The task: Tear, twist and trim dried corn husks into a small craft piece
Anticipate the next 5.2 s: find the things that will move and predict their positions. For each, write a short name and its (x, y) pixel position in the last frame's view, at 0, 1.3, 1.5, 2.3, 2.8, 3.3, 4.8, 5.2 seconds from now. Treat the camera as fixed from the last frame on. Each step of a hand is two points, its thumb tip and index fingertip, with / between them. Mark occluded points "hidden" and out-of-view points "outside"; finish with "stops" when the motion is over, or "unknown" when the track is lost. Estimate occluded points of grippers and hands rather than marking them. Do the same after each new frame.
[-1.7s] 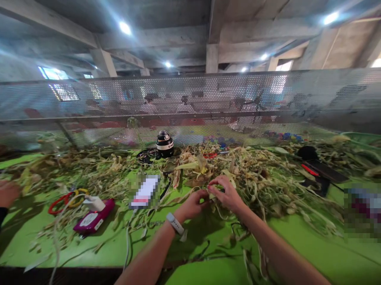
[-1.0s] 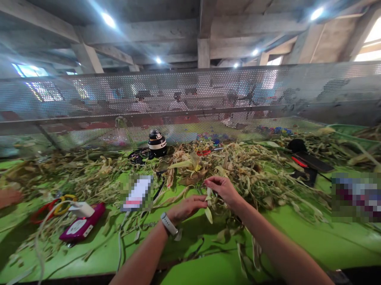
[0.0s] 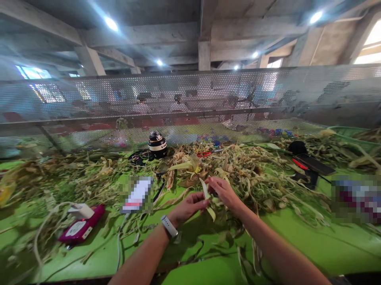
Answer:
pale green twisted corn husk piece: (210, 200) (201, 183) (199, 185) (198, 185) (201, 185) (196, 186) (207, 201) (203, 194)
left hand: (210, 204)/(211, 205) (198, 184)/(200, 183) (199, 184)/(202, 181) (197, 183)/(196, 181) (198, 185)/(196, 182) (198, 182)/(197, 184) (211, 204)/(208, 213) (204, 193)/(205, 196)
right hand: (208, 180)/(205, 189) (206, 184)/(209, 185) (201, 191)/(203, 195) (199, 190)/(203, 198) (202, 185)/(207, 195) (200, 190)/(206, 197) (201, 188)/(199, 191) (204, 185)/(212, 196)

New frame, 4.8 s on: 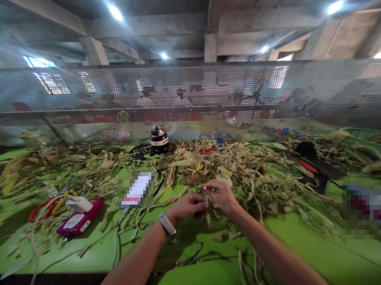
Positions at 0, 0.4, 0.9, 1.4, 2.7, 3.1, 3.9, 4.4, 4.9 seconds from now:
pale green twisted corn husk piece: (208, 201) (204, 194) (202, 191) (205, 191) (204, 192) (202, 186) (199, 181) (203, 178) (197, 182)
left hand: (212, 206)/(208, 214) (205, 193)/(207, 196) (200, 184)/(205, 195) (204, 190)/(205, 196) (204, 191)/(202, 196) (199, 186)/(198, 182) (196, 180)/(195, 181) (189, 176)/(191, 185) (194, 178)/(193, 175)
right hand: (203, 188)/(200, 190) (206, 185)/(214, 197) (210, 180)/(216, 190) (212, 178)/(215, 184) (208, 184)/(211, 189) (212, 179)/(219, 188) (203, 191)/(202, 195) (211, 181)/(211, 183) (202, 191)/(201, 192)

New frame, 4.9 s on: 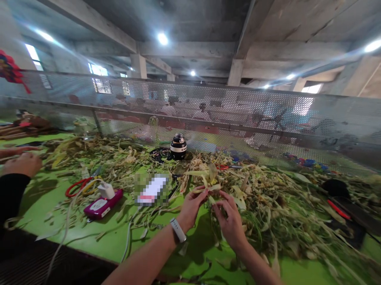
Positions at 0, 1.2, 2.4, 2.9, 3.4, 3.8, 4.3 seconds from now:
pale green twisted corn husk piece: (211, 196) (217, 201) (218, 199) (212, 198) (211, 200) (217, 202) (216, 202)
left hand: (209, 191)/(207, 188) (218, 203)/(218, 199) (220, 205)/(217, 199) (213, 196)/(208, 192) (215, 200)/(213, 198) (218, 205)/(217, 201) (215, 202)/(213, 199)
right hand: (215, 206)/(213, 208) (221, 201)/(219, 203) (219, 200)/(220, 202) (215, 204)/(222, 198) (215, 207)/(212, 208) (220, 201)/(219, 204) (218, 206)/(215, 200)

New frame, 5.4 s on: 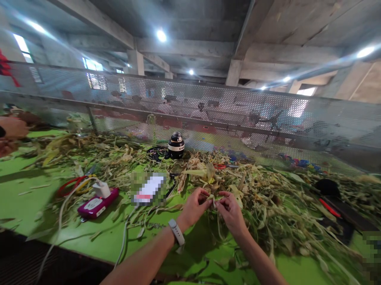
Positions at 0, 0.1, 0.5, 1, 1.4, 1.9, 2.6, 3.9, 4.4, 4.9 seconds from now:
pale green twisted corn husk piece: (214, 201) (214, 201) (213, 202) (215, 202) (215, 206) (217, 211) (217, 212) (213, 200) stops
left hand: (213, 201)/(208, 197) (214, 201)/(209, 198) (212, 203)/(211, 200) (212, 206)/(212, 205) (212, 213)/(216, 207) (220, 216)/(224, 216) (221, 216)/(223, 230) (215, 200)/(213, 208) (210, 194)/(214, 196) (213, 196)/(214, 194)
right hand: (216, 201)/(218, 194) (216, 202)/(219, 194) (215, 204)/(218, 193) (216, 205)/(218, 198) (216, 203)/(217, 207) (217, 202)/(217, 206) (217, 200)/(217, 205) (216, 201)/(216, 214) (215, 203)/(214, 210) (207, 211)/(210, 219)

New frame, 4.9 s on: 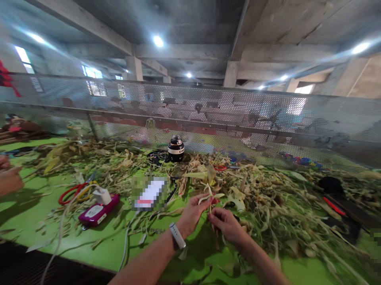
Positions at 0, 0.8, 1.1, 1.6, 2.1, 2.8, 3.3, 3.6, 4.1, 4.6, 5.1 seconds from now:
pale green twisted corn husk piece: (212, 201) (220, 217) (219, 225) (218, 211) (218, 209) (214, 204) (212, 205) (215, 203) (212, 202) (211, 203) (217, 216)
left hand: (215, 199)/(216, 196) (222, 219)/(218, 227) (224, 228)/(213, 237) (220, 211)/(218, 216) (220, 208)/(219, 213) (215, 200)/(217, 199) (213, 199)/(211, 196) (213, 198)/(212, 198) (213, 199)/(209, 198) (214, 200)/(214, 199) (224, 218)/(223, 223)
right hand: (209, 214)/(213, 222) (216, 208)/(221, 218) (215, 209)/(221, 217) (219, 202)/(226, 218) (221, 202)/(223, 215) (209, 213)/(212, 222) (210, 218)/(218, 229) (222, 201)/(224, 211) (212, 212)/(219, 223) (211, 215)/(217, 227) (215, 207)/(212, 205)

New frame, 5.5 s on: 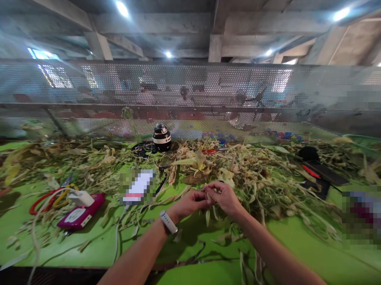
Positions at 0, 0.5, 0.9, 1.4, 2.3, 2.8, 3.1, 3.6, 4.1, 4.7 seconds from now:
pale green twisted corn husk piece: (209, 203) (208, 195) (200, 181) (202, 186) (202, 182) (202, 183) (200, 185) (199, 184) (201, 184) (202, 186)
left hand: (214, 202)/(210, 209) (208, 191)/(208, 196) (199, 182)/(200, 186) (199, 182)/(198, 187) (201, 179)/(202, 176) (202, 181)/(201, 178) (202, 181)/(201, 179) (199, 181)/(199, 179) (201, 181)/(199, 179) (202, 183)/(201, 182)
right hand: (206, 187)/(205, 190) (208, 184)/(212, 193) (216, 179)/(211, 181) (211, 182)/(212, 188) (206, 189)/(205, 198) (207, 191)/(210, 200) (203, 196)/(207, 199) (201, 197)/(204, 196) (205, 198)/(203, 196) (208, 200)/(206, 201)

